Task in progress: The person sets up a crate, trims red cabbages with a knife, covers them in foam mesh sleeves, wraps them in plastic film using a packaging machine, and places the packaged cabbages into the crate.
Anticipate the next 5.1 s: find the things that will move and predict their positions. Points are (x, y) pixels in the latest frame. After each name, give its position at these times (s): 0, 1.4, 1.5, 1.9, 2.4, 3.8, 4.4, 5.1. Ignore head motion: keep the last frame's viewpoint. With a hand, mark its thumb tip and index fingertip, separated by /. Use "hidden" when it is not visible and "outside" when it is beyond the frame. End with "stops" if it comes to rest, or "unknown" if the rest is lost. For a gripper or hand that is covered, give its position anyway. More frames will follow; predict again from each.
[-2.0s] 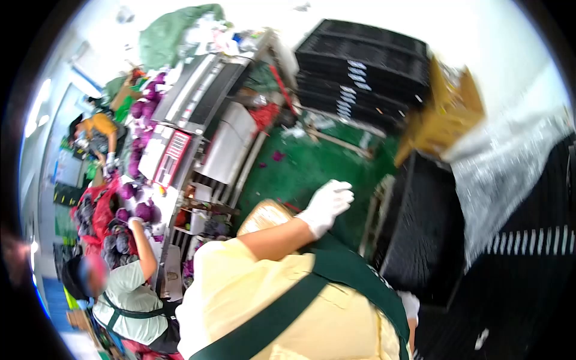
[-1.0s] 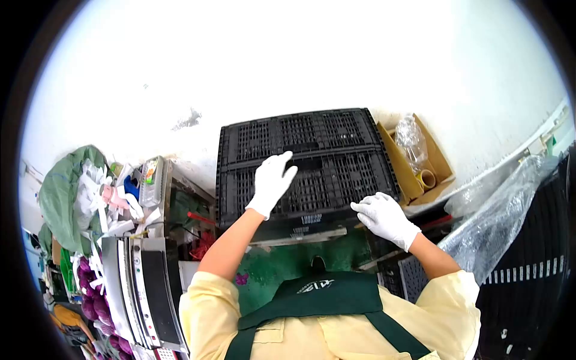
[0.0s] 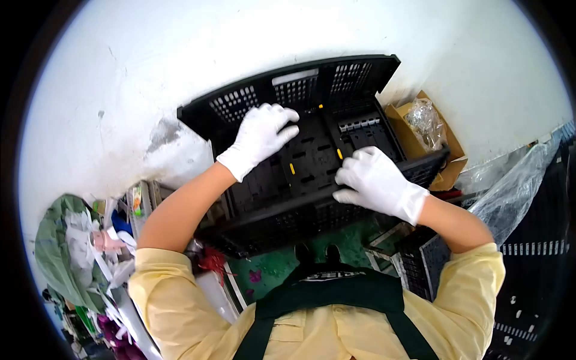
black folding plastic crate: (311, 157) (275, 139) (287, 147) (280, 117) stops
bunch of white foam sleeves: hidden hidden hidden hidden hidden (82, 267) (106, 336) (106, 347)
left hand: (294, 129)/(293, 116) (199, 232)/(175, 209) (216, 312)/(199, 301) outside/(208, 359) outside outside outside outside
right hand: (340, 196)/(349, 181) (424, 125)/(413, 107) (427, 125)/(416, 108) (227, 276)/(180, 266) (93, 306)/(92, 296) (92, 274)/(91, 270) (125, 354)/(123, 347) (85, 262)/(82, 251)

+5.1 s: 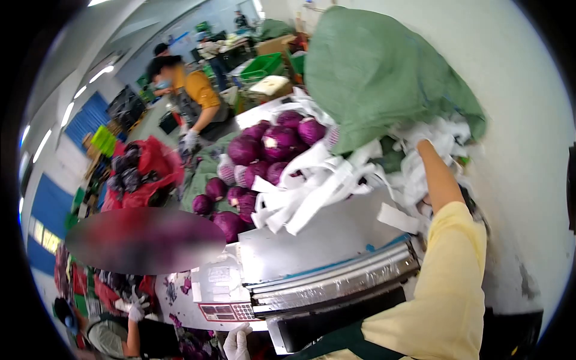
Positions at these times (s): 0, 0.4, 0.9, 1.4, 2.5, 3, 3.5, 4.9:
bunch of white foam sleeves: (428, 144) (428, 143) (311, 202) (299, 217) (330, 182) (325, 183) (325, 183) hidden
left hand: (241, 331)/(246, 326) (246, 331)/(251, 327) (242, 340)/(247, 334) (231, 346)/(237, 341) (285, 212)/(301, 192) (269, 259)/(286, 239) (276, 272)/(288, 253) outside/(207, 357)
right hand: (404, 140)/(412, 133) (407, 153)/(408, 143) (322, 165)/(318, 163) (281, 181)/(279, 172) (408, 173)/(410, 170) (394, 129)/(398, 127) (393, 129)/(395, 125) (260, 124)/(258, 130)

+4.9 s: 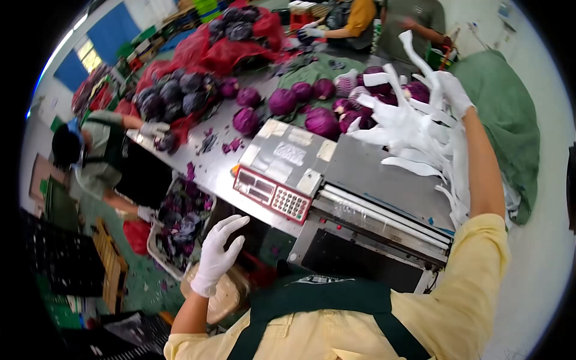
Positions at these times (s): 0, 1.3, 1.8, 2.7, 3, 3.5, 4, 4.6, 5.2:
trimmed red cabbage: (246, 121) (246, 121) (246, 121) (246, 121) (246, 121) (246, 121) (246, 121) (256, 121) (221, 124)
white foam mesh sleeve: hidden (254, 198) (234, 160) (222, 135) (240, 135) (235, 125) (228, 135) (251, 105) (216, 109)
bunch of white foam sleeves: (423, 112) (407, 127) (407, 127) hidden hidden hidden hidden hidden hidden
left hand: (246, 238)/(249, 218) (218, 184)/(252, 179) (230, 137)/(233, 135) (226, 112)/(228, 110) (235, 115)/(237, 111) (236, 106)/(238, 105) (227, 110)/(232, 111) (238, 113)/(237, 121) (217, 111)/(234, 115)
right hand: (439, 75)/(432, 76) (298, 221)/(290, 218) (267, 181)/(263, 187) (230, 136)/(235, 128) (245, 129)/(250, 127) (245, 110)/(242, 118) (238, 115)/(243, 122) (266, 103)/(269, 109) (232, 102)/(231, 105)

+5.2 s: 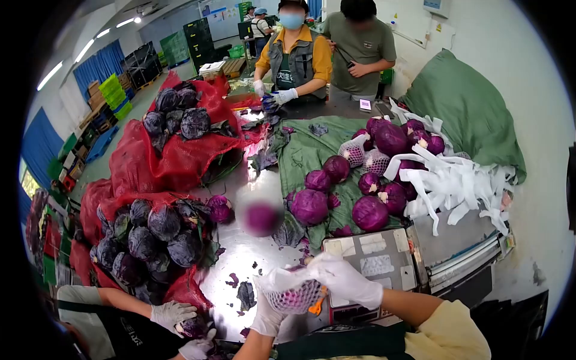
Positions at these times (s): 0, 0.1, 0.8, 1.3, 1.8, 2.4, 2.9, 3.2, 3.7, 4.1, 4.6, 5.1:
trimmed red cabbage: (292, 292) (304, 316) (335, 304) (340, 302) (424, 179) (446, 152) (454, 157) stops
white foam mesh sleeve: (291, 288) (303, 310) (335, 301) (342, 302) (424, 178) (446, 151) (455, 156) stops
white foam mesh sleeve: hidden hidden hidden hidden hidden hidden hidden (422, 200) (393, 218) (357, 273) (279, 287) (260, 216)
left hand: (258, 274)/(288, 267) (264, 283)/(300, 278) (313, 290)/(327, 280) (314, 272)/(329, 266) (343, 210)/(343, 203) (381, 221)/(389, 199) (365, 217)/(366, 198) (362, 228)/(363, 212) (355, 243)/(329, 215) (331, 259)/(328, 250) (285, 259)/(282, 253) (231, 219)/(231, 226)
right hand: (316, 271)/(307, 271) (328, 299)/(312, 303) (368, 269)/(351, 273) (360, 263)/(343, 268) (433, 178)/(427, 167) (441, 156)/(448, 142) (437, 177)/(430, 162) (431, 181)/(421, 171) (391, 216)/(398, 217) (357, 278)/(362, 279) (305, 257)/(303, 257) (267, 201)/(274, 204)

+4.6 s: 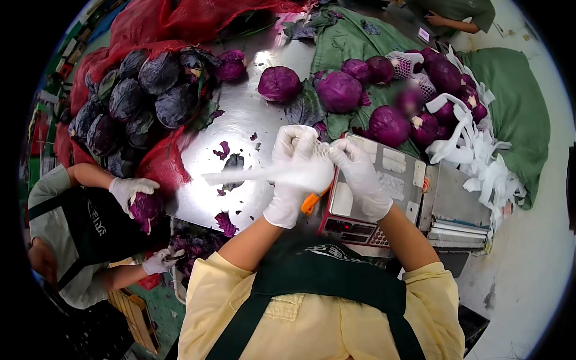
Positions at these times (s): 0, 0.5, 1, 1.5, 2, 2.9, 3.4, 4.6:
trimmed red cabbage: (279, 84) (276, 83) (277, 119) (315, 239) (388, 189) (485, 123) stops
white foam mesh sleeve: (284, 174) (276, 85) (280, 133) (319, 227) (388, 185) (484, 122) stops
white foam mesh sleeve: hidden hidden hidden hidden hidden (461, 134) (401, 164) (397, 208)
left hand: (315, 139)/(312, 130) (243, 80)/(239, 89) (241, 118)/(267, 116) (267, 182)/(317, 186) (355, 151)/(362, 127) (365, 138)/(369, 137) (388, 156)/(378, 132) (381, 199)/(385, 187)
right hand: (335, 146)/(329, 146) (297, 70)/(302, 77) (300, 95)/(298, 95) (368, 167)/(340, 179) (435, 172)/(433, 160) (469, 126)/(464, 117) (411, 181)/(404, 188) (408, 168)/(401, 168)

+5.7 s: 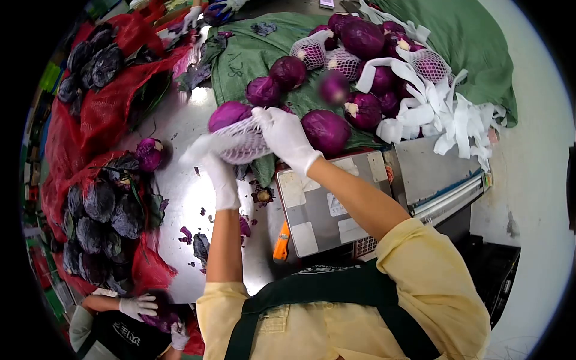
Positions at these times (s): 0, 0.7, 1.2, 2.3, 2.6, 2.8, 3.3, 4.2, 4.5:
large trimmed red cabbage: (234, 128) (306, 283) (306, 284) (460, 104) (452, 87) (457, 91) (461, 94) stops
white foam mesh sleeve: (236, 142) (301, 279) (306, 278) (461, 100) (453, 85) (457, 88) (460, 92) stops
white foam mesh sleeve: hidden hidden hidden hidden hidden hidden hidden (406, 76) (302, 161)
left hand: (204, 150)/(220, 142) (250, 254)/(285, 247) (253, 272)/(280, 276) (337, 131)/(329, 114) (324, 129)/(303, 113) (331, 134)/(303, 110) (229, 209)/(216, 199) (290, 220)/(291, 212) (283, 236)/(238, 214)
right hand: (252, 114)/(265, 127) (325, 277)/(312, 284) (334, 256)/(321, 252) (489, 108)/(479, 91) (474, 90)/(467, 90) (476, 94)/(481, 98) (370, 145)/(360, 141) (411, 76)/(413, 73) (324, 201)/(323, 195)

